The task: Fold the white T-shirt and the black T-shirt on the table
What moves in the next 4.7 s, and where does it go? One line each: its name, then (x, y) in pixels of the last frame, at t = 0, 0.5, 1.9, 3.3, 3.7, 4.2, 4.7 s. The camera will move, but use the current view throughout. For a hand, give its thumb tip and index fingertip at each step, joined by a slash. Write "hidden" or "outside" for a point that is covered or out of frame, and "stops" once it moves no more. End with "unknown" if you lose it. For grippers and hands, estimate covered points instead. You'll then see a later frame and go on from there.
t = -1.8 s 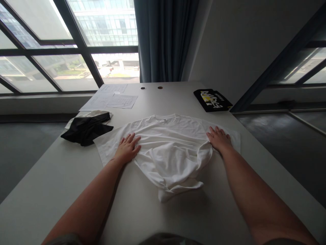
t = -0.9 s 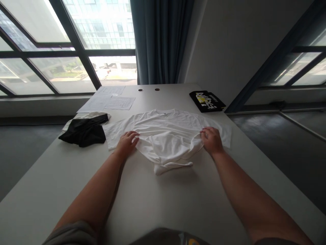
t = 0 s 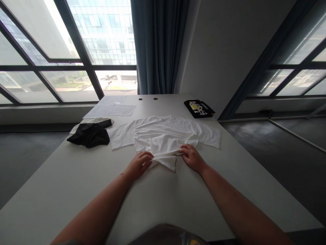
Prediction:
white T-shirt: (165, 140) (166, 139) (170, 158) (173, 156) (174, 159) stops
left hand: (151, 162)/(153, 162) (142, 155)/(142, 157) (114, 147)/(111, 143) (139, 130)/(139, 126) (149, 137)/(147, 132) (136, 131)/(130, 128) (138, 128)/(132, 124)
right hand: (184, 155)/(180, 154) (205, 154)/(206, 156) (199, 147)/(197, 143) (197, 148)/(195, 142) (197, 149)/(195, 142) (199, 147)/(198, 141) (207, 141)/(212, 138)

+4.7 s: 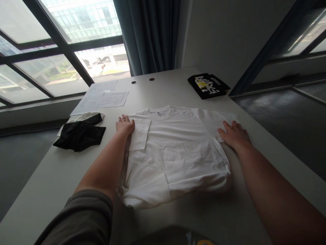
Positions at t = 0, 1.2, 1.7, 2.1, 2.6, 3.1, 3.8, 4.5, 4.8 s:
left hand: (133, 120)/(126, 116) (120, 127)/(118, 121) (145, 120)/(141, 114) (141, 119)/(135, 114) (139, 119)/(134, 114) stops
right hand: (218, 128)/(224, 122) (233, 127)/(235, 126) unknown

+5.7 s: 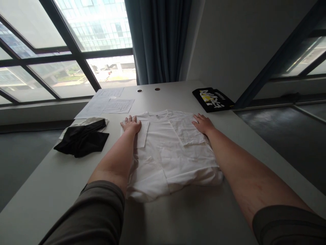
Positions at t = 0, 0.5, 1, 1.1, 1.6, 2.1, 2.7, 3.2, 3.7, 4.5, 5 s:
white T-shirt: (171, 152) (164, 152) (161, 151) (161, 150) (158, 150) (159, 145) (159, 134) (160, 148) (165, 164) (166, 182) (166, 176)
left hand: (139, 120)/(135, 116) (137, 145)/(140, 138) (139, 201)/(139, 170) (139, 199)/(138, 168) (116, 190)/(115, 182) (128, 184)/(126, 171) (129, 156)/(129, 149) (94, 180)/(97, 177) (116, 201)/(116, 187) outside (127, 161)/(122, 152)
right hand: (193, 121)/(195, 115) (203, 141)/(199, 135) (179, 188)/(170, 178) (181, 183)/(172, 175) (191, 177)/(186, 173) (182, 175)/(178, 163) (186, 150)/(181, 147) (228, 171)/(216, 165) (259, 207)/(256, 215) (197, 184)/(189, 173) (198, 151)/(201, 141)

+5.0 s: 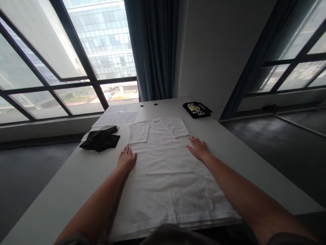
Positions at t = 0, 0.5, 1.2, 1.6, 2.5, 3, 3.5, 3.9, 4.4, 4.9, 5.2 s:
white T-shirt: (165, 166) (166, 166) (165, 155) (166, 156) (164, 156) (162, 157) (162, 157) (162, 157) (162, 157) (162, 157) (154, 158)
left hand: (135, 154)/(131, 148) (136, 150)/(132, 145) (137, 142)/(134, 137) (131, 149)/(128, 143) (131, 173)/(130, 163) (149, 183)/(150, 172) (156, 198)/(158, 180) (139, 196)/(141, 181) (111, 197)/(110, 194) (114, 186)/(114, 182) (121, 166)/(122, 158)
right hand: (188, 145)/(190, 138) (186, 143)/(187, 135) (186, 137)/(187, 131) (197, 143)/(197, 137) (194, 164)/(192, 154) (189, 171)/(188, 160) (179, 195)/(173, 179) (190, 196)/(184, 180) (205, 193)/(199, 181) (164, 150)/(163, 152) (136, 134)/(139, 134)

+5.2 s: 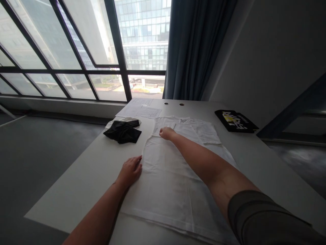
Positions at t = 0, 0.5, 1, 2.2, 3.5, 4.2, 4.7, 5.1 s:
white T-shirt: (178, 169) (177, 162) (181, 163) (195, 162) (193, 157) (194, 161) stops
left hand: (139, 166)/(141, 157) (142, 166)/(145, 158) (137, 185)/(140, 172) (174, 178)/(174, 167) (172, 173)/(171, 160) (174, 175)/(172, 162) (175, 175)/(169, 163) (177, 185)/(173, 169)
right hand: (159, 134)/(161, 134) (152, 127)/(153, 124) (155, 123)/(156, 123) (170, 127)/(173, 123) (168, 119)/(170, 118) (162, 120)/(164, 116) (159, 136)/(160, 129) (169, 145)/(167, 138)

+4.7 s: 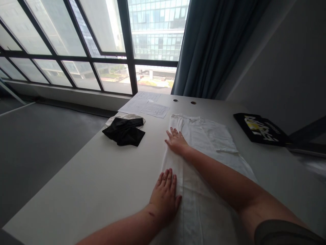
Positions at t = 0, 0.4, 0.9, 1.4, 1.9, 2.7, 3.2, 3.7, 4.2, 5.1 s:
white T-shirt: (208, 171) (208, 171) (208, 171) (208, 171) (201, 174) (196, 174) (197, 176) (191, 175) (192, 172) (195, 175)
left hand: (182, 195)/(176, 176) (184, 208)/(180, 184) (170, 244)/(180, 221) (200, 243)/(205, 233) outside outside outside outside (194, 237)/(202, 225) (178, 202)/(182, 187)
right hand: (165, 139)/(167, 131) (176, 152)/(174, 143) (184, 149)/(182, 140) (250, 155)/(242, 154) (269, 150)/(245, 151) (226, 129)/(225, 131) (221, 127)/(220, 127) (200, 123)/(201, 121) (197, 130)/(200, 124) outside

